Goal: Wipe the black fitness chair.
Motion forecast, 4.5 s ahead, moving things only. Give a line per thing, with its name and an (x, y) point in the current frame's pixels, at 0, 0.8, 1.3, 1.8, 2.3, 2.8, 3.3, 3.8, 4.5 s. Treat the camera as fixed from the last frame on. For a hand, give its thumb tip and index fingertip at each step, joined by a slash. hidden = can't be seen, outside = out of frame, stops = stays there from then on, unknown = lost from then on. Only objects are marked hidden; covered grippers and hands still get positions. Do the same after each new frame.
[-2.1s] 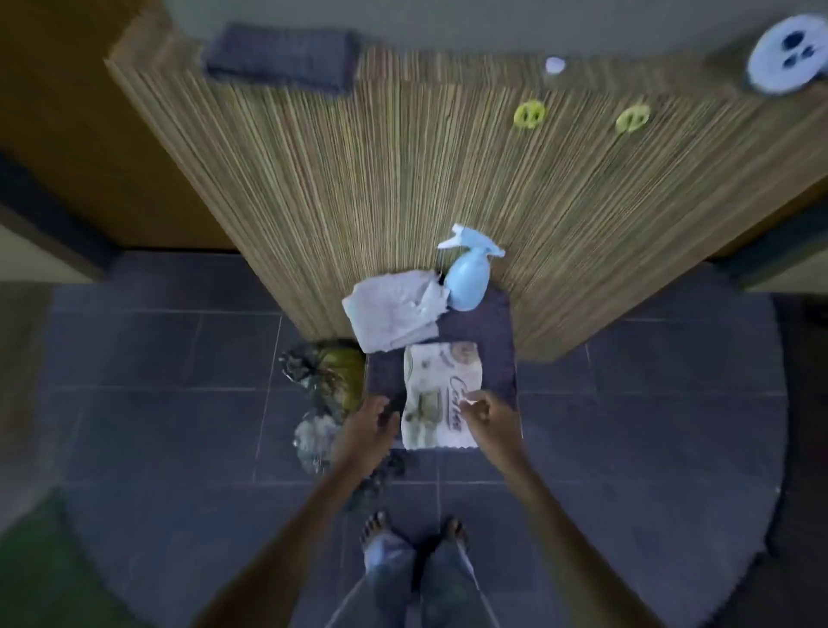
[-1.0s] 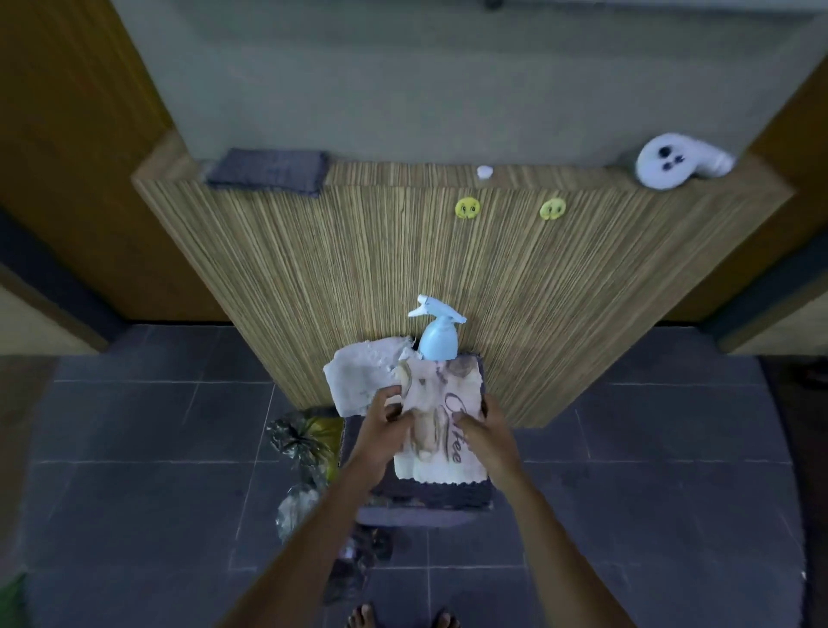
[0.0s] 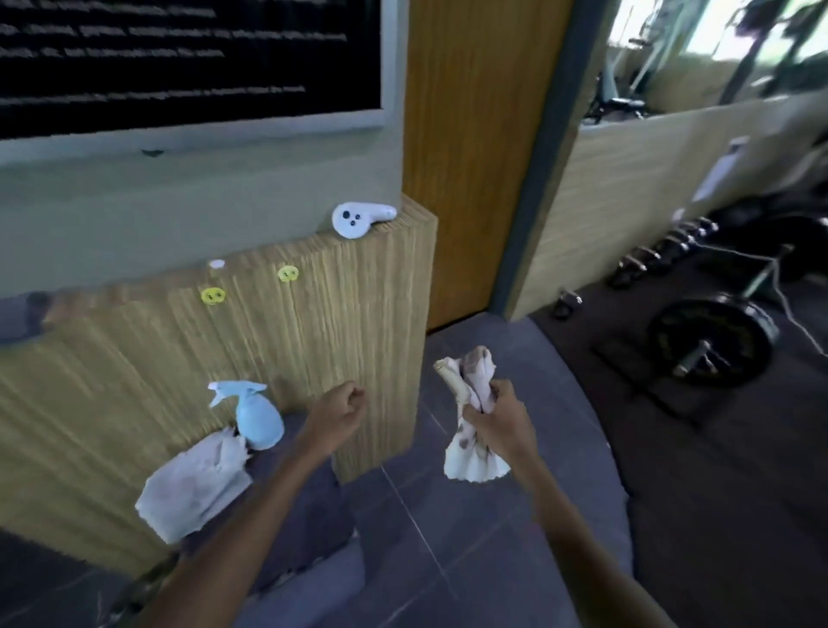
white patterned towel: (475, 417) outside outside outside outside outside outside outside outside
left hand: (366, 398)/(369, 399) (709, 410)/(699, 409) (825, 374)/(813, 376) outside outside outside outside outside outside
right hand: (466, 407)/(483, 395) outside outside outside outside outside outside outside outside

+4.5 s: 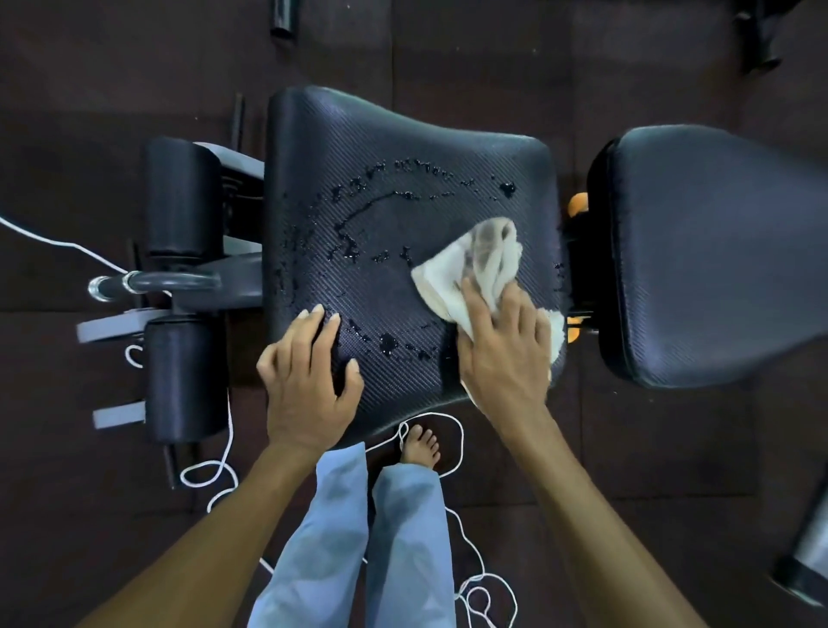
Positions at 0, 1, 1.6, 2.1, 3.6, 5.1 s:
white patterned towel: (489, 295) (490, 239) (442, 195) (383, 155) (355, 160) (374, 368)
left hand: (347, 359)/(328, 317) (345, 356)/(327, 315) (345, 353)/(329, 313) (344, 354)/(331, 316) (291, 394)/(264, 374) (270, 429)/(267, 404)
right hand: (466, 328)/(478, 280) (462, 247)/(471, 214) (406, 216)/(416, 172) (351, 169)/(351, 136) (342, 174)/(337, 140) (376, 396)/(355, 361)

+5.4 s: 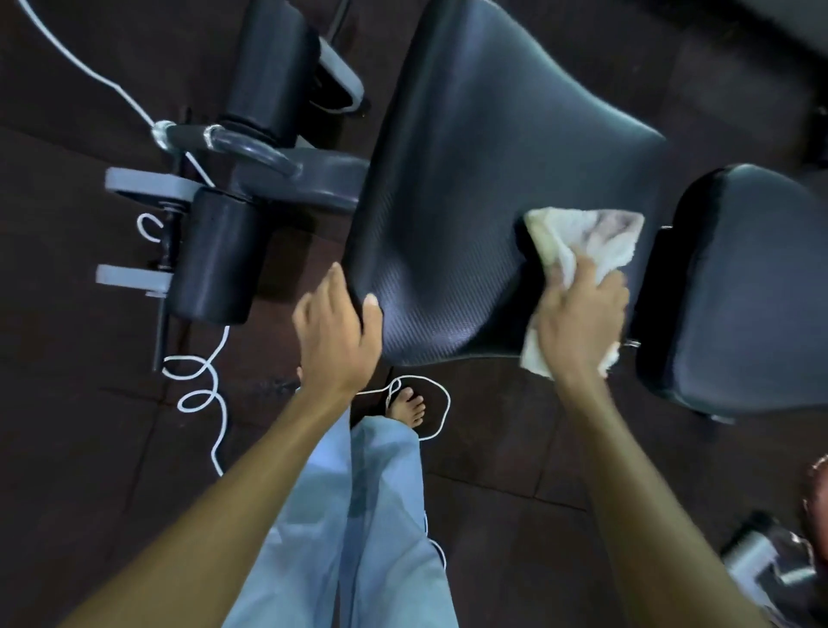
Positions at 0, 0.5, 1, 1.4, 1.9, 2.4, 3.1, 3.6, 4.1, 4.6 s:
white patterned towel: (578, 282) (622, 303) (610, 255) (594, 253) (520, 252) (418, 294) (632, 318) (630, 233) (506, 208) (179, 263)
left hand: (369, 295)/(336, 270) (423, 196)/(393, 143) (425, 195)/(395, 142) (421, 196)/(393, 146) (444, 119)/(439, 70) (456, 110)/(478, 74) (456, 115)/(477, 74) (438, 113)/(475, 71) (389, 187)/(392, 142) outside
right hand: (557, 264)/(580, 248) (614, 286)/(635, 280) (588, 229)/(623, 202) (545, 240)/(613, 190) (481, 231)/(526, 201) (385, 302)/(392, 249) (639, 266)/(669, 265) (622, 190)/(662, 175) (464, 204)/(488, 172) (111, 156)/(143, 105)

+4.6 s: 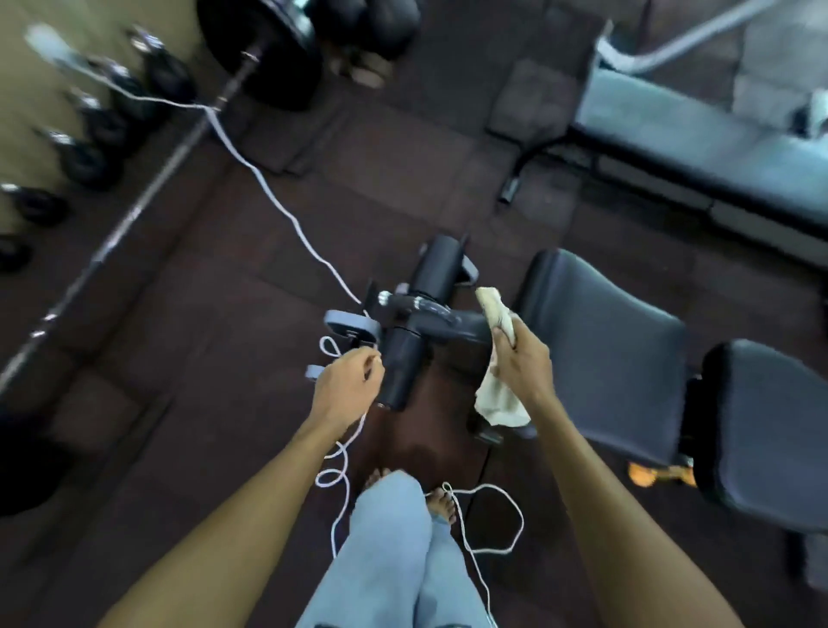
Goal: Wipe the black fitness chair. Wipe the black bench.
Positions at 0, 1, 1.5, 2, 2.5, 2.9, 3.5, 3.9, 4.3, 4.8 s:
white patterned towel: (499, 363) (147, 246) (282, 114) (444, 37) (550, 15) (630, 42) (660, 111) (643, 133) (625, 121) (628, 112)
left hand: (375, 360)/(379, 360) outside (181, 77)/(184, 90) outside outside outside/(577, 4) (609, 91)/(600, 92) (594, 108)/(590, 99) stops
right hand: (497, 331)/(496, 316) (111, 208)/(128, 203) (279, 80)/(283, 91) (455, 8)/(455, 15) outside/(570, 7) (654, 20)/(655, 29) (657, 98)/(663, 104) (632, 129)/(639, 126) (615, 122)/(616, 113) (617, 116)/(617, 105)

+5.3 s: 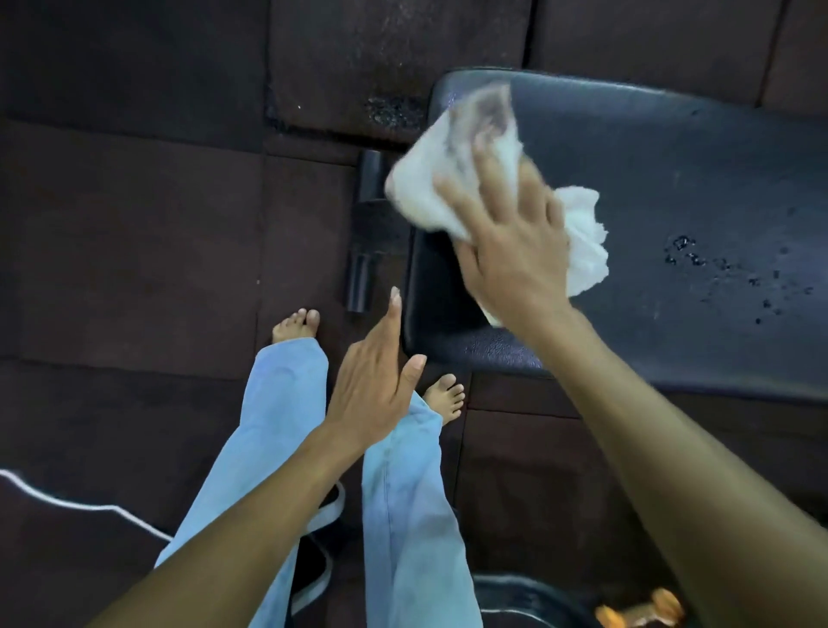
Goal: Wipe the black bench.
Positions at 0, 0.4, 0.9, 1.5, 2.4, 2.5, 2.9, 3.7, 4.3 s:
white patterned towel: (492, 207) (510, 186) (513, 260) (499, 328) (715, 312) (814, 290) (733, 257) outside outside
left hand: (419, 351)/(393, 290) (420, 358)/(396, 296) (452, 91)/(464, 25) (471, 104)/(489, 47) (587, 168)/(575, 97) (586, 166)/(580, 92) (576, 165)/(578, 95) (577, 163)/(582, 92) (590, 162)/(582, 98)
right hand: (460, 228)/(445, 183) (473, 205)/(464, 154) (479, 281)/(475, 225) (477, 351)/(449, 322) (692, 320)/(699, 270) (810, 261)/outside (705, 264)/(710, 214) outside outside

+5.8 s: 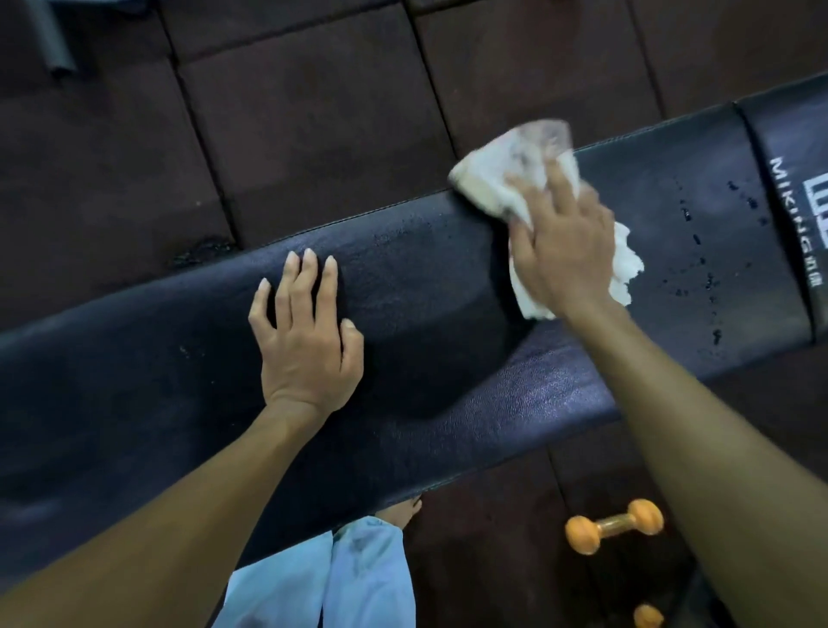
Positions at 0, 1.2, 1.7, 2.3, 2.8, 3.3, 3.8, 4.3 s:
white patterned towel: (543, 218) (558, 249) (778, 319) (790, 258) (731, 256) (726, 164) (724, 187) (728, 270)
left hand: (339, 318)/(318, 261) (350, 313)/(318, 262) (547, 265)/(526, 219) (573, 236)/(560, 188) (569, 237)/(552, 185) stops
right hand: (514, 213)/(514, 176) (508, 244)/(528, 202) (744, 314)/(758, 269) (749, 240)/(762, 206) (694, 245)/(698, 208) (692, 154)/(694, 131) (683, 175)/(711, 121) (710, 278)/(691, 235)

